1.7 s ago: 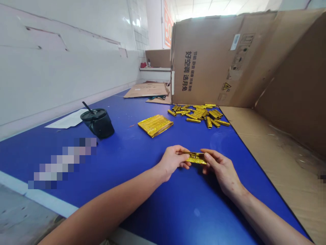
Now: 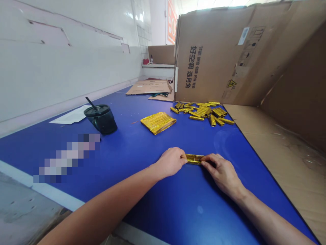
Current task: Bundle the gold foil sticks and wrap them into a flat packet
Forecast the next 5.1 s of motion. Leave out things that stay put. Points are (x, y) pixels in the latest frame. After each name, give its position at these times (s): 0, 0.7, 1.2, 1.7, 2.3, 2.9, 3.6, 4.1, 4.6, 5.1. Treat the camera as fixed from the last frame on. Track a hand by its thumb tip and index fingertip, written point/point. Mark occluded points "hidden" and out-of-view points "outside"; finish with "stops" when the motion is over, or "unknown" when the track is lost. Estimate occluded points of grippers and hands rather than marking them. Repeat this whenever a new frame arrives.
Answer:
left hand: (185, 160)/(185, 164) (185, 160)/(181, 163) (185, 160)/(186, 155) (191, 165)/(190, 156) (189, 167)/(188, 165) (188, 175)/(188, 173) (189, 182)/(191, 175) (190, 189)/(192, 171) (184, 169)/(190, 159) (189, 170)/(189, 160)
right hand: (204, 161)/(202, 163) (205, 162)/(203, 164) (203, 162)/(200, 165) (200, 165)/(198, 167) (201, 166)/(198, 168) (198, 180)/(194, 170) (198, 183)/(194, 170) (202, 187)/(197, 170) (189, 200)/(190, 176) (183, 212)/(186, 176)

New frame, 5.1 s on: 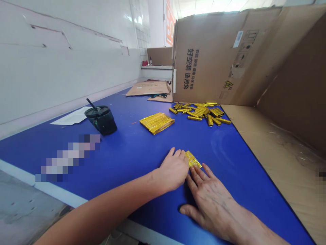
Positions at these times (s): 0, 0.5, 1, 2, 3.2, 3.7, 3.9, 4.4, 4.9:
gold foil sheet: (192, 161) (189, 168) (191, 167) (191, 164) (190, 163) (195, 166) (195, 167) (196, 171) (199, 168)
left hand: (186, 168)/(187, 159) (188, 165)/(192, 164) (190, 168)/(192, 168) (186, 167)/(184, 169) (184, 157)/(187, 160) (191, 160)/(192, 160) (191, 161)/(193, 160) (192, 162)/(193, 163) (192, 163)/(195, 162)
right hand: (180, 208)/(184, 174) (194, 172)/(189, 175) (201, 169)/(198, 170) (197, 168)/(193, 170) (198, 160)/(196, 154) (200, 159)/(201, 164) (200, 158)/(202, 164) (198, 160)/(200, 165) (200, 158)/(201, 164)

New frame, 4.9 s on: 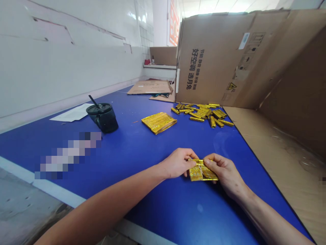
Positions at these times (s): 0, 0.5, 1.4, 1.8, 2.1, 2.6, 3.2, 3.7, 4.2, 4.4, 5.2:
left hand: (195, 164)/(198, 163) (192, 165)/(194, 167) (192, 171)/(196, 169) (200, 180)/(197, 174) (195, 170)/(195, 173) (192, 171)/(196, 173) (195, 172)/(196, 174) (194, 165)/(191, 169) (192, 166)/(190, 160) (193, 168)/(189, 164) (208, 163)/(204, 174)
right hand: (204, 160)/(204, 165) (201, 162)/(200, 168) (211, 181)/(208, 179) (207, 172)/(207, 179) (208, 170)/(207, 172) (208, 170)/(209, 174) (210, 167)/(208, 173) (208, 165)/(208, 170) (205, 164)/(206, 162) (206, 166)/(208, 166) (211, 162)/(215, 175)

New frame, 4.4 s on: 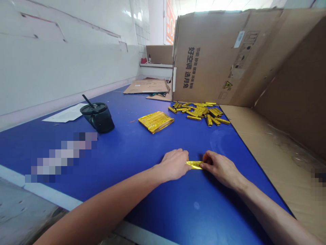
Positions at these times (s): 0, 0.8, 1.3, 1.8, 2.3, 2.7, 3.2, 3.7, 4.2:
gold foil sheet: (195, 165) (203, 167) (205, 173) (203, 169) (202, 163) (202, 163) (203, 164) (200, 170) (201, 163)
left hand: (190, 166)/(186, 163) (204, 161)/(201, 172) (211, 177)/(205, 181) (205, 168)/(200, 170) (204, 163)/(200, 164) (200, 158)/(198, 162) (198, 158)/(197, 162) (199, 165)/(200, 168) (196, 157)/(196, 162)
right hand: (203, 164)/(205, 164) (207, 160)/(211, 173) (208, 166)/(211, 181) (209, 164)/(212, 176) (212, 158)/(214, 173) (211, 160)/(213, 174) (206, 164)/(211, 178) (203, 166)/(207, 181) (206, 162)/(206, 172)

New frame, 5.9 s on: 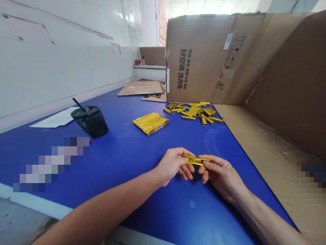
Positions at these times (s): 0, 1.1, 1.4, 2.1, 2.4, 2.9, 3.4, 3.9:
gold foil sheet: (196, 161) (195, 158) (200, 155) (196, 151) (195, 151) (195, 153) stops
left hand: (190, 160)/(194, 158) (190, 157)/(193, 154) (198, 153)/(201, 150) (206, 152)/(204, 156) (204, 151)/(203, 155) (199, 147)/(199, 155) (196, 143)/(196, 154) (196, 142)/(192, 155)
right hand: (204, 162)/(199, 158) (202, 162)/(198, 156) (204, 161)/(209, 171) (200, 156)/(199, 165) (199, 158)/(205, 170) (201, 160)/(205, 172) (201, 160)/(207, 175) (203, 159)/(210, 174)

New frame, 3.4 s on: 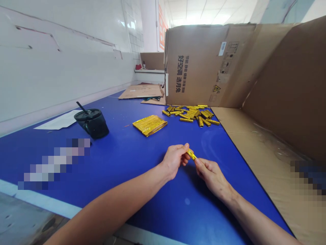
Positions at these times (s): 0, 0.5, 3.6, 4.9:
left hand: (191, 143)/(191, 153) (191, 143)/(187, 154) (197, 175)/(192, 169) (190, 145)/(184, 156)

